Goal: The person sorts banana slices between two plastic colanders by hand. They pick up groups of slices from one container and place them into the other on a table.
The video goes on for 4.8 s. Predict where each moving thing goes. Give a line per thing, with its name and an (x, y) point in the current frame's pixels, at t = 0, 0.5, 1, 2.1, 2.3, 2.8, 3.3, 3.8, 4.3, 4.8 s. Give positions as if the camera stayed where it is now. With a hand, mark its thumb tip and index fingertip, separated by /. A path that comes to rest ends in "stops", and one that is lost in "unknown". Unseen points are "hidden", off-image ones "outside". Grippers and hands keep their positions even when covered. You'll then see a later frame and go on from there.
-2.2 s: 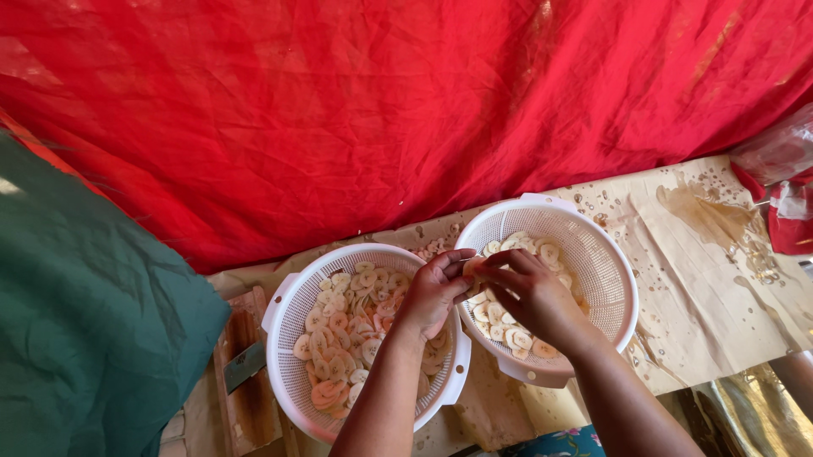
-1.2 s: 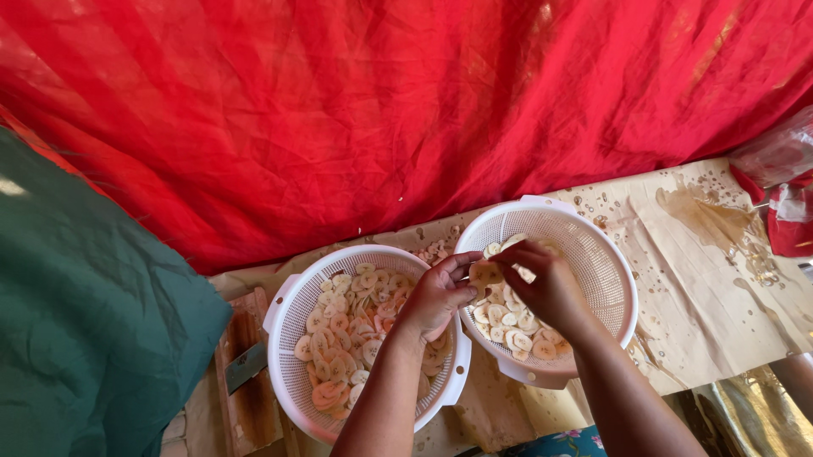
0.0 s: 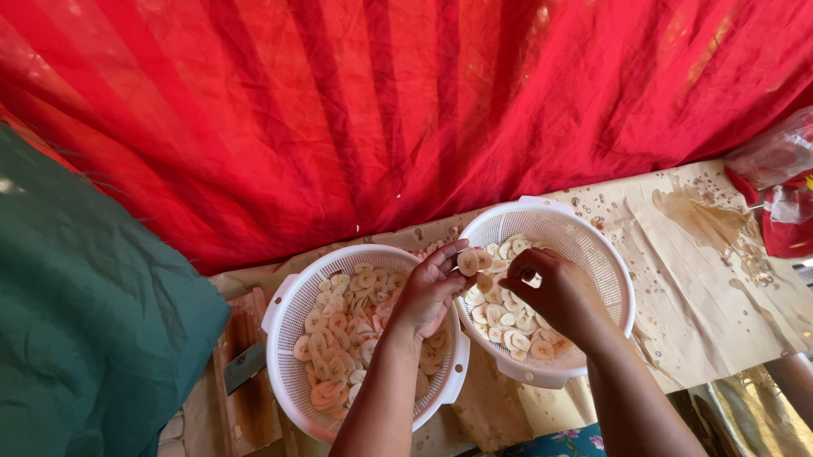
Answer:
bunch of banana slices: hidden hidden hidden hidden hidden hidden hidden hidden (358, 299) (402, 264)
left hand: (463, 279)/(466, 244) (472, 280)/(474, 248) (471, 283)/(474, 249) (463, 276)/(468, 253) (473, 280)/(474, 254) (422, 209)/(431, 193) (423, 237)/(412, 214) (385, 376)/(384, 340) (359, 296)/(364, 293) (391, 260)/(403, 257)
right hand: (507, 285)/(518, 278) (481, 284)/(472, 269) (488, 261)/(486, 250) (531, 248)/(523, 238) (488, 277)/(484, 257) (534, 280)/(531, 259) (551, 288)/(543, 277) (532, 292)/(525, 281) (485, 295)/(477, 285) (425, 277)/(419, 245)

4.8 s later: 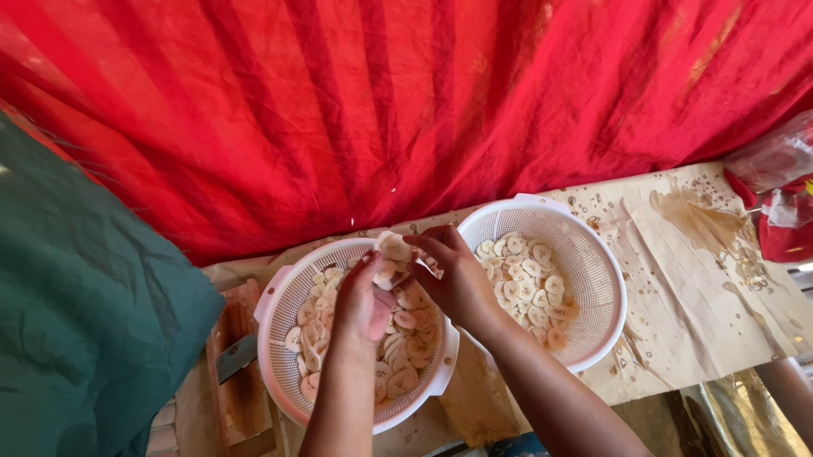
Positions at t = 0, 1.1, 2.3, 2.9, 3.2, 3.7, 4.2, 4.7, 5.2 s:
bunch of banana slices: (391, 258) (419, 254) (442, 266) (447, 272) (447, 270) (449, 281) (453, 291) (445, 277) (460, 272)
left hand: (381, 254)/(394, 251) (394, 253)/(422, 244) (427, 262)/(444, 258) (432, 262)/(450, 260) (432, 263)/(447, 261) (439, 267)/(453, 267) (446, 271)/(456, 275) (434, 264)/(446, 263) (458, 282)/(463, 269)
right hand: (413, 271)/(408, 239) (457, 258)/(453, 253) (466, 259)/(461, 242) (470, 289)/(476, 281) (484, 274)/(478, 253) (463, 280)/(456, 263) (463, 289)/(452, 274) (492, 280)/(487, 271) (485, 274)/(482, 255)

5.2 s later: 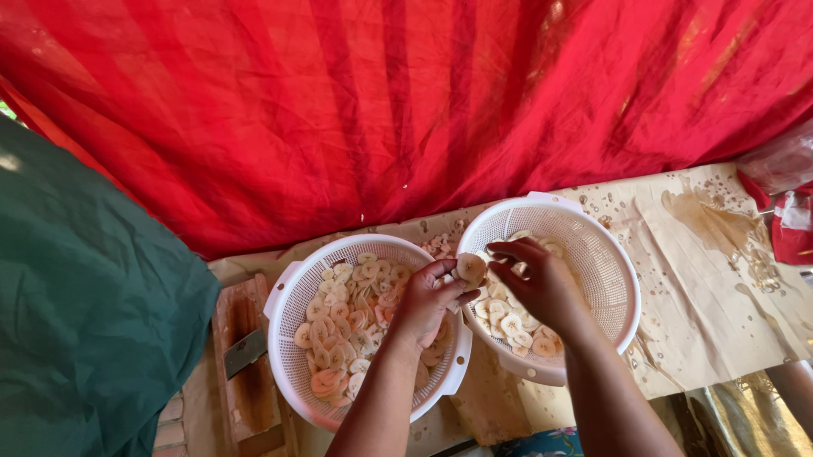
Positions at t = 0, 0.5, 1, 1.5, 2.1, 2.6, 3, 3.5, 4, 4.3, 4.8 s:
bunch of banana slices: (467, 270) (458, 272) (466, 277) (464, 271) (445, 286) (452, 281) (456, 288) (467, 274) (464, 285) (445, 288) hidden
left hand: (466, 280)/(470, 267) (457, 274)/(458, 265) (463, 277)/(465, 270) (458, 271)/(458, 262) (425, 254)/(459, 247) (433, 260)/(456, 244) (453, 266)/(464, 254) (459, 273)/(467, 262) (464, 276)/(467, 268) (438, 262)/(447, 257) (443, 270)/(447, 255)
right hand: (494, 272)/(490, 253) (535, 262)/(534, 240) (483, 270)/(480, 255) (522, 258)/(520, 243) (516, 272)/(508, 259) (452, 292)/(449, 269) (467, 280)/(461, 258) (489, 263)/(486, 251) (477, 280)/(476, 268) (516, 264)/(517, 270) (456, 306)/(452, 285)

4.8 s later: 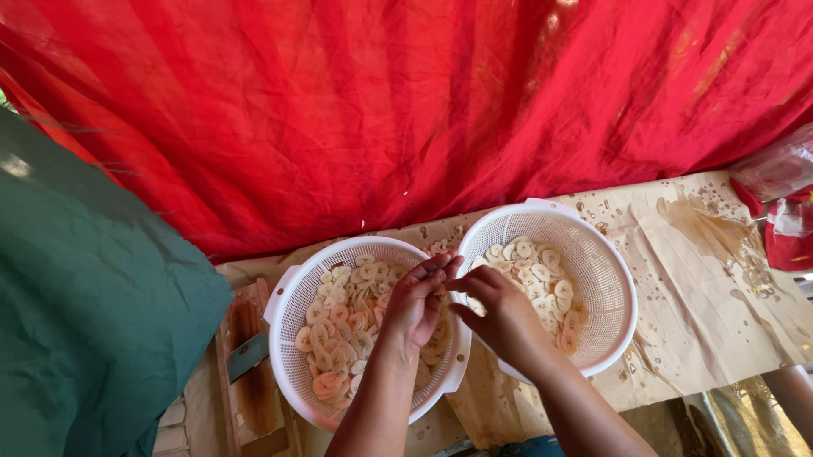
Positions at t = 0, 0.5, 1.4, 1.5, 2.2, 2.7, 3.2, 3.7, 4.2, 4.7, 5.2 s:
bunch of banana slices: hidden hidden (415, 297) (413, 305) (427, 254) (443, 261) (464, 283) (479, 285) (468, 280) (473, 284) (470, 291)
left hand: (441, 274)/(445, 259) (425, 266)/(414, 221) (417, 308)/(414, 285) (416, 315)/(411, 293) (422, 251)/(431, 244) (443, 262)/(455, 252) (470, 283)/(472, 270) (481, 285)/(490, 286) (457, 261)/(475, 268) (469, 278)/(486, 275) (465, 283)/(470, 261)
right hand: (454, 310)/(450, 289) (434, 262)/(424, 251) (440, 253)/(440, 251) (434, 256)/(438, 258) (441, 246)/(435, 232) (503, 239)/(497, 231) (504, 258)/(500, 248) (489, 284)/(479, 270) (521, 262)/(512, 253) (485, 276)/(482, 263) (471, 302)/(468, 282)

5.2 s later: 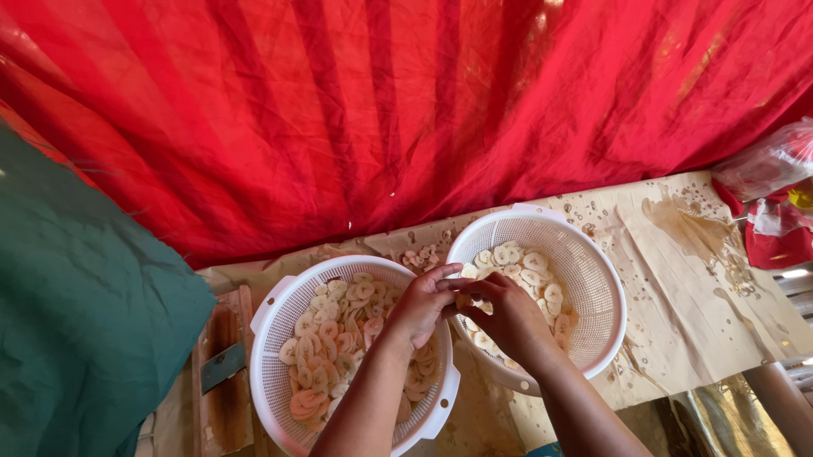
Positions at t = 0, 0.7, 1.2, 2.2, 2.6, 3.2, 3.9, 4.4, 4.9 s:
bunch of banana slices: hidden hidden hidden (439, 277) (449, 283) (436, 278) (423, 267) (433, 270) (445, 279)
left hand: (457, 291)/(462, 269) (460, 297)/(472, 278) (361, 303)/(359, 277) (432, 279)/(437, 262) (444, 289)/(444, 264) (432, 288)/(431, 262) (428, 278)/(420, 255) (429, 271)/(430, 255) (448, 283)/(442, 257)
right hand: (464, 311)/(460, 291) (531, 296)/(523, 286) (515, 297)/(511, 288) (466, 296)/(464, 285) (486, 288)/(486, 275) (446, 241)/(442, 229) (436, 272)/(434, 259) (464, 293)/(462, 269) (514, 267)/(513, 250)

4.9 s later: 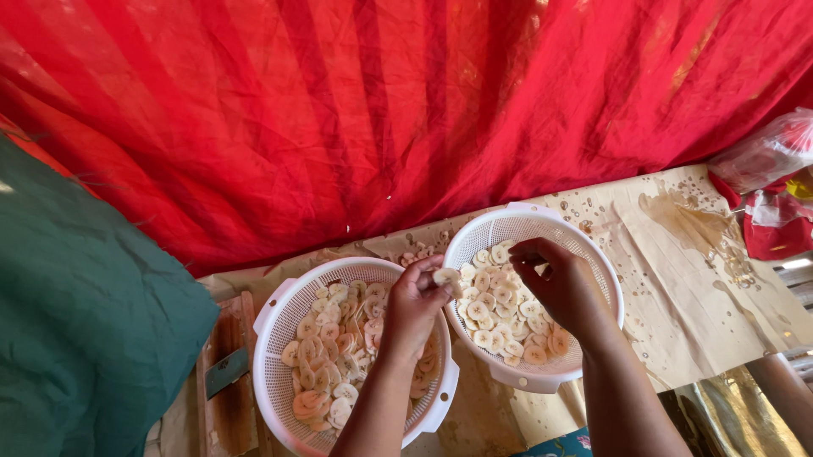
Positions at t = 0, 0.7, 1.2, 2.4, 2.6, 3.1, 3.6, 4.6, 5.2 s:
bunch of banana slices: (447, 279) (523, 311) (526, 302) hidden hidden hidden hidden hidden hidden
bunch of banana slices: hidden hidden hidden (418, 342) (416, 344) (385, 312) (409, 284) hidden hidden
left hand: (450, 283)/(443, 258) (533, 325)/(521, 284) (521, 310)/(503, 259) (414, 363)/(409, 336) (412, 348)/(413, 336) (390, 302)/(390, 290) (413, 288)/(403, 260) (404, 310)/(405, 300) (382, 281)/(403, 284)
right hand: (515, 266)/(513, 250) (530, 309)/(530, 292) (542, 291)/(538, 281) (454, 301)/(446, 292) (437, 311)/(430, 303) (412, 326)/(400, 301) (420, 302)/(419, 291) (466, 285)/(458, 275) (409, 311)/(400, 286)

